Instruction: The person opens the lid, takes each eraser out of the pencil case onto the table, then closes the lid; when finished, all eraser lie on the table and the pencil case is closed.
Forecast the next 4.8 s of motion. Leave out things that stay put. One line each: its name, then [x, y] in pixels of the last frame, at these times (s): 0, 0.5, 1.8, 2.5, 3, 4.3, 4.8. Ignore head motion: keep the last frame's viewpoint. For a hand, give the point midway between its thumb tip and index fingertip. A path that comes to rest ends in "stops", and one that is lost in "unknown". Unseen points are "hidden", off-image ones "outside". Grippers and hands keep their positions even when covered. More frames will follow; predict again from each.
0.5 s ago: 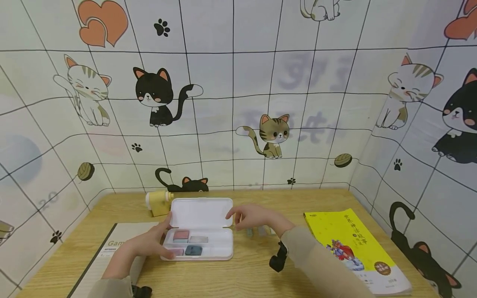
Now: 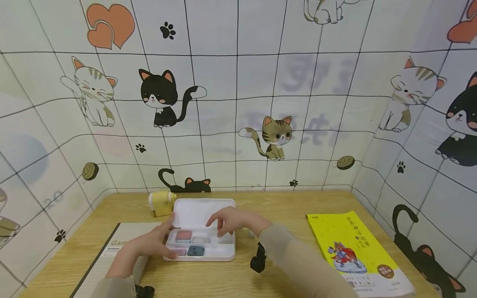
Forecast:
white eraser: [201, 239] [201, 239] [200, 239] [208, 235] [219, 230] [258, 228] [273, 226]
right hand: [215, 232] [209, 235] [206, 238] [212, 235] [223, 232] [261, 229] [276, 228]

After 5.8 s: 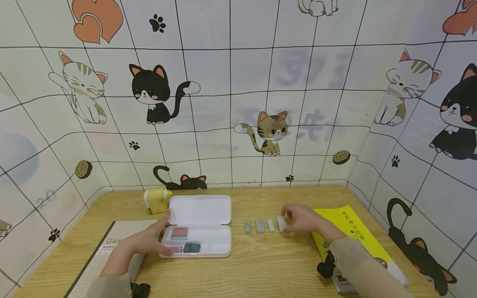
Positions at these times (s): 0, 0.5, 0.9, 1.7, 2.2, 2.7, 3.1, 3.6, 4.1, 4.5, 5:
right hand: [285, 225] [286, 226] [286, 226] [286, 226] [277, 219] [244, 224] [214, 233] [196, 245] stops

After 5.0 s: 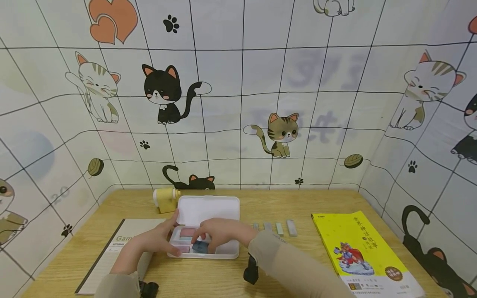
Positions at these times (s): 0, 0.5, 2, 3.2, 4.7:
dark blue eraser: [200, 247] [214, 233] [254, 245] [258, 248] hidden
right hand: [204, 249] [216, 235] [257, 249] [259, 251] [201, 234]

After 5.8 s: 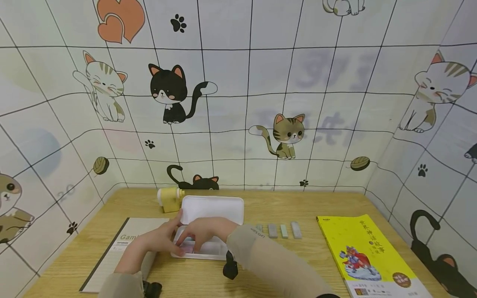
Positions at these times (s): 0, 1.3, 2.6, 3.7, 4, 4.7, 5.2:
lilac-pink eraser: [187, 248] [201, 241] [262, 239] [278, 245] [276, 248] stops
right hand: [188, 250] [203, 242] [265, 240] [280, 247] [278, 250] [279, 254] [277, 249]

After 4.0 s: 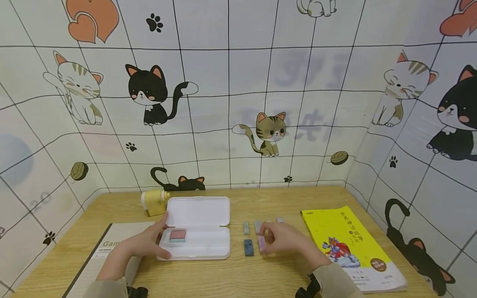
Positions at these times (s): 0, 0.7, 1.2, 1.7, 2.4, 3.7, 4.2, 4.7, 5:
light blue eraser: [177, 240] [177, 240] [177, 240] [177, 240] [177, 240] [177, 241] [177, 240] [180, 238] [191, 232]
right hand: [264, 246] [264, 249] [263, 245] [241, 229] [192, 227] [181, 241] [181, 241] [184, 238] [193, 233]

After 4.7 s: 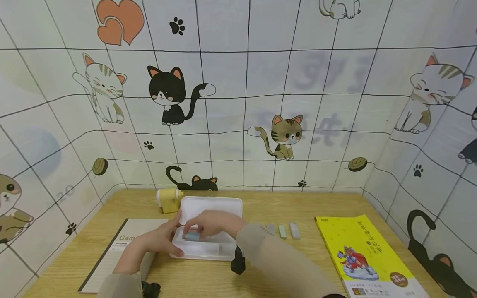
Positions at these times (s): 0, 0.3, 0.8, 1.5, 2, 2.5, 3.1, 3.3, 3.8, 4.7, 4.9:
light blue eraser: [192, 237] [203, 231] [228, 225] [270, 232] [286, 239] [287, 246] [286, 250] [286, 250] [287, 250] [285, 251] hidden
right hand: [197, 238] [206, 233] [230, 226] [272, 234] [288, 241] [290, 248] [289, 253] [289, 253] [289, 253] [239, 231] [223, 228]

